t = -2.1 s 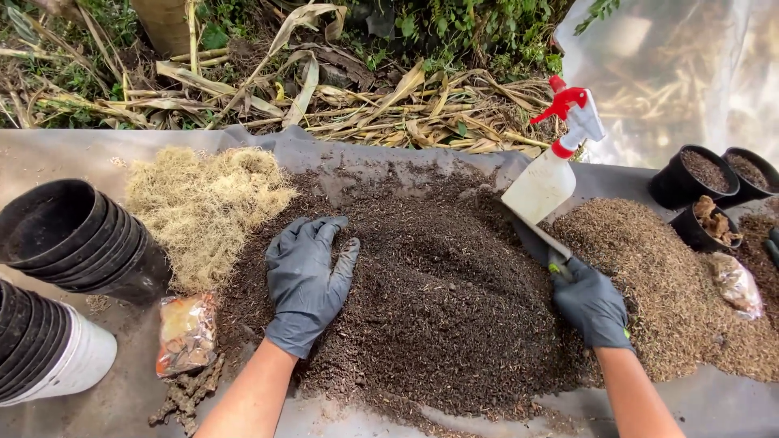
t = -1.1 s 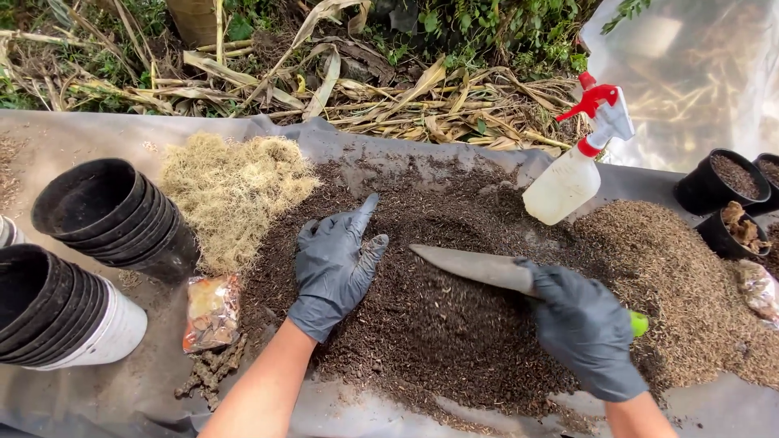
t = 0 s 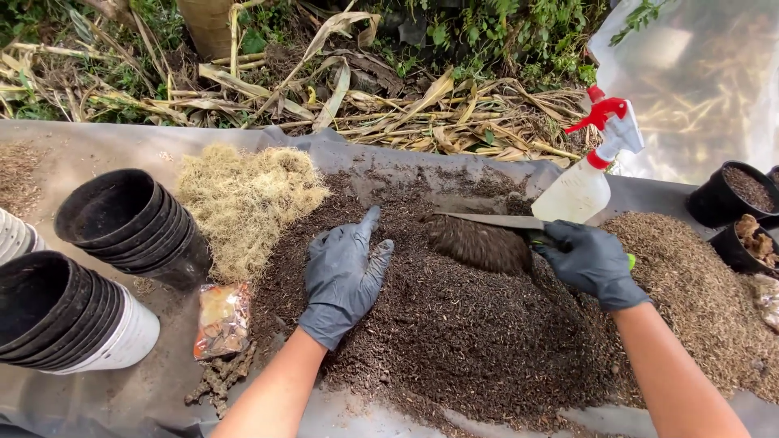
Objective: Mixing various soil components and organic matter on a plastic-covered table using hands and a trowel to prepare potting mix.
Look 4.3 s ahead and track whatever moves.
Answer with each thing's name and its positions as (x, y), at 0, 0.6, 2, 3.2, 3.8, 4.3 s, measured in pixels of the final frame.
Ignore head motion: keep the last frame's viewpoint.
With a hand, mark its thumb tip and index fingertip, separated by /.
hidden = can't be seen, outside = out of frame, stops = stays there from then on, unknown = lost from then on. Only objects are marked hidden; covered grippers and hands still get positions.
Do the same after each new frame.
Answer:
metal trowel with green-tipped handle: (523, 225) (460, 185) (608, 289) (527, 209) (568, 257) (522, 228)
left hand: (381, 246)/(371, 217) (386, 241)/(370, 200) (416, 273)/(394, 225) (393, 271)/(387, 242) (386, 257)/(387, 243) (387, 263)/(388, 244)
right hand: (531, 244)/(532, 228) (473, 202)/(474, 187) (618, 314)/(623, 315) (535, 224)/(539, 220) (579, 280)/(588, 276) (521, 241)/(522, 233)

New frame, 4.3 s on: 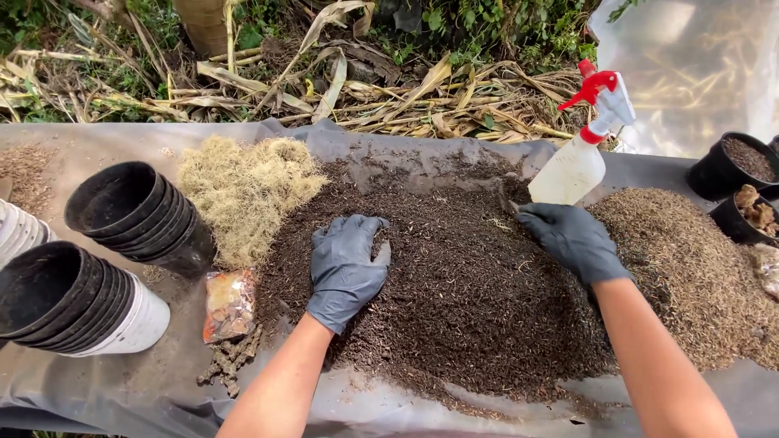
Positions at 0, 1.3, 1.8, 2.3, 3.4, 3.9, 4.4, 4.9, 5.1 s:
metal trowel with green-tipped handle: (516, 208) (574, 259) stops
pile of dark potting mix: (450, 292) (450, 292) (437, 290) (446, 295) (431, 293) (425, 295) (421, 294) (425, 291) (427, 290)
left hand: (385, 248)/(385, 229) (383, 237)/(376, 216) (405, 264)/(395, 215) (407, 255)/(417, 225) (365, 243)/(368, 218) (340, 214)/(346, 232) (330, 223)/(338, 212) (347, 256)/(353, 240) (374, 256)/(379, 246)
right hand: (516, 222)/(518, 214) (348, 178)/(329, 159) (459, 344)/(462, 267) (465, 249)/(438, 231) (452, 260)/(426, 245) (400, 245)/(409, 236) (439, 256)/(423, 246) (484, 300)/(487, 248) (485, 299)/(489, 248)

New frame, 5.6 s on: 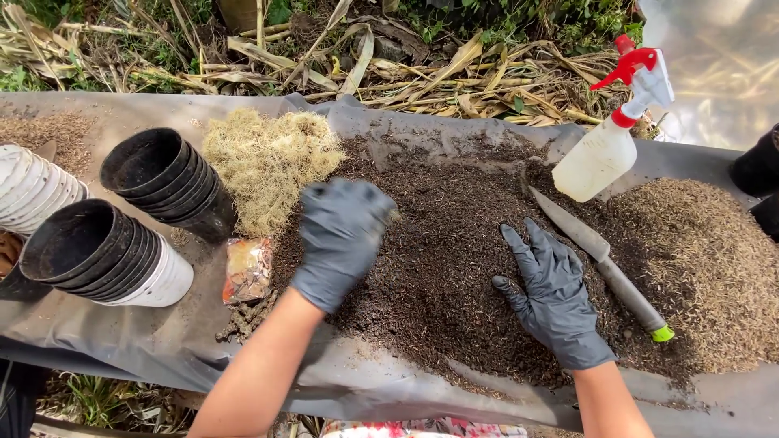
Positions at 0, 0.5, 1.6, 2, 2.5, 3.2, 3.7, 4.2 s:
left hand: (380, 208)/(368, 214) (314, 210)/(289, 184) (389, 259)/(364, 205) (364, 252)/(359, 211) (402, 168)/(392, 172) (392, 185)/(419, 194) (417, 234)/(419, 185) (379, 204)/(398, 184)
right hand: (495, 278)/(504, 228) (495, 280)/(502, 229) (496, 280)/(504, 231) (496, 281)/(505, 230) (497, 280)/(506, 229) (498, 277)/(508, 226) (420, 242)/(402, 207) (458, 216)/(437, 194)

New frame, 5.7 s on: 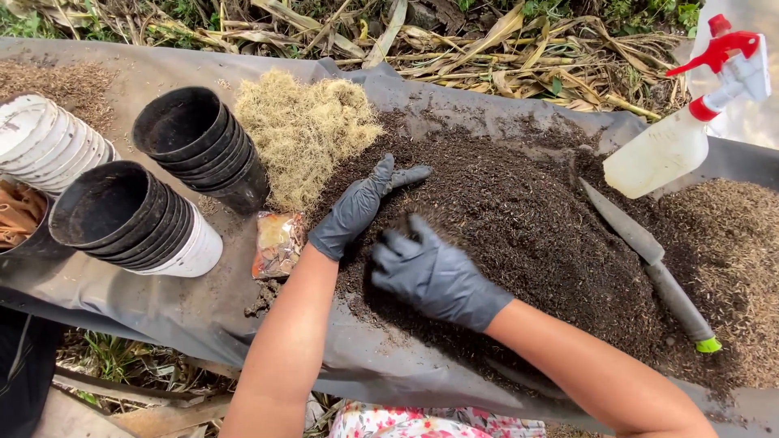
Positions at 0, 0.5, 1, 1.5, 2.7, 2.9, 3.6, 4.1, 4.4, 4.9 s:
pile of dark potting mix: (487, 249) (466, 258) (476, 258) (481, 259) (488, 240) (484, 247) (489, 254) (480, 255) (481, 258) (489, 255)
left hand: (401, 158)/(432, 169) (421, 173)/(431, 165) (420, 177)/(426, 166) (475, 264)/(489, 189) (426, 181)/(430, 169) (444, 191)/(443, 156) (426, 192)/(441, 156) (456, 237)/(464, 169) (435, 200)/(450, 178) (438, 201)/(433, 197)
right hand: (411, 273)/(379, 269) (500, 208)/(472, 174) (505, 195)/(487, 170) (500, 243)/(488, 208) (449, 331)/(422, 317) (465, 277)/(445, 272) (540, 177)/(530, 172) (493, 225)/(461, 210) (531, 197)/(510, 167) (557, 216)/(531, 196)

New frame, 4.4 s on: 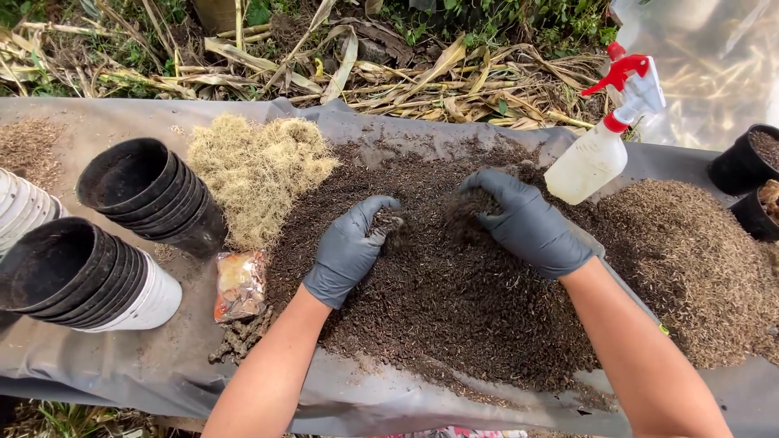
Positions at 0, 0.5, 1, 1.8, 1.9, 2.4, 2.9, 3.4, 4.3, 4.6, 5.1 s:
metal trowel with green-tipped handle: (593, 247) (593, 247) (592, 253) (508, 166) (495, 169) (560, 198) (594, 251) stops
pile of dark potting mix: (438, 277) (444, 274) (454, 274) (448, 276) (449, 278) (450, 278) (453, 282) (458, 274) (452, 276) (448, 275) (454, 278)
left hand: (389, 227)/(402, 205) (393, 227)/(389, 224) (396, 278)/(347, 205) (352, 211)/(332, 191) (358, 212)/(340, 193) (347, 244)/(319, 208) (340, 243)/(306, 219) (377, 229)/(369, 187) (353, 157)/(360, 161) (327, 153)/(332, 147) (426, 177)/(442, 168)
right hand: (475, 216)/(453, 190) (498, 232)/(472, 216) (584, 271)/(602, 261) (513, 188)/(529, 174) (504, 186)/(515, 178) (558, 211)/(575, 210) (594, 267)/(613, 264) (589, 267)/(608, 259) (595, 268)/(606, 259) (599, 267)/(605, 262) (591, 268)/(606, 260)

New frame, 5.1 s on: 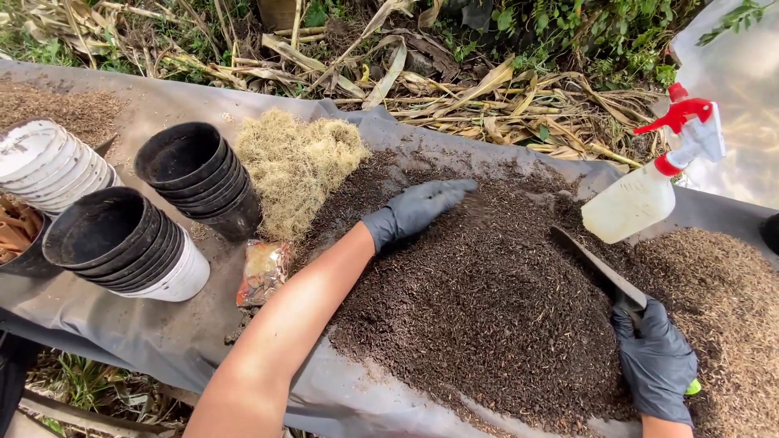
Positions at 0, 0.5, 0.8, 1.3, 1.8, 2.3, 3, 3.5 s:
metal trowel with green-tipped handle: (624, 290) (626, 291) (623, 291) (606, 239) (490, 183) (565, 196) (556, 208) (646, 293)
left hand: (460, 193)/(478, 186) (500, 320)/(523, 263) (426, 275)/(456, 283) (406, 201)/(409, 190) (387, 192)/(380, 157) (392, 200)/(392, 169) (404, 205)/(413, 172) (430, 253)/(432, 228)
right hand: (620, 310)/(637, 305) (620, 311)/(642, 304) (619, 310)/(639, 304) (602, 252)/(616, 270) (499, 192)/(511, 198) (569, 215)/(579, 213) (559, 218)/(575, 230) (654, 304)/(656, 299)

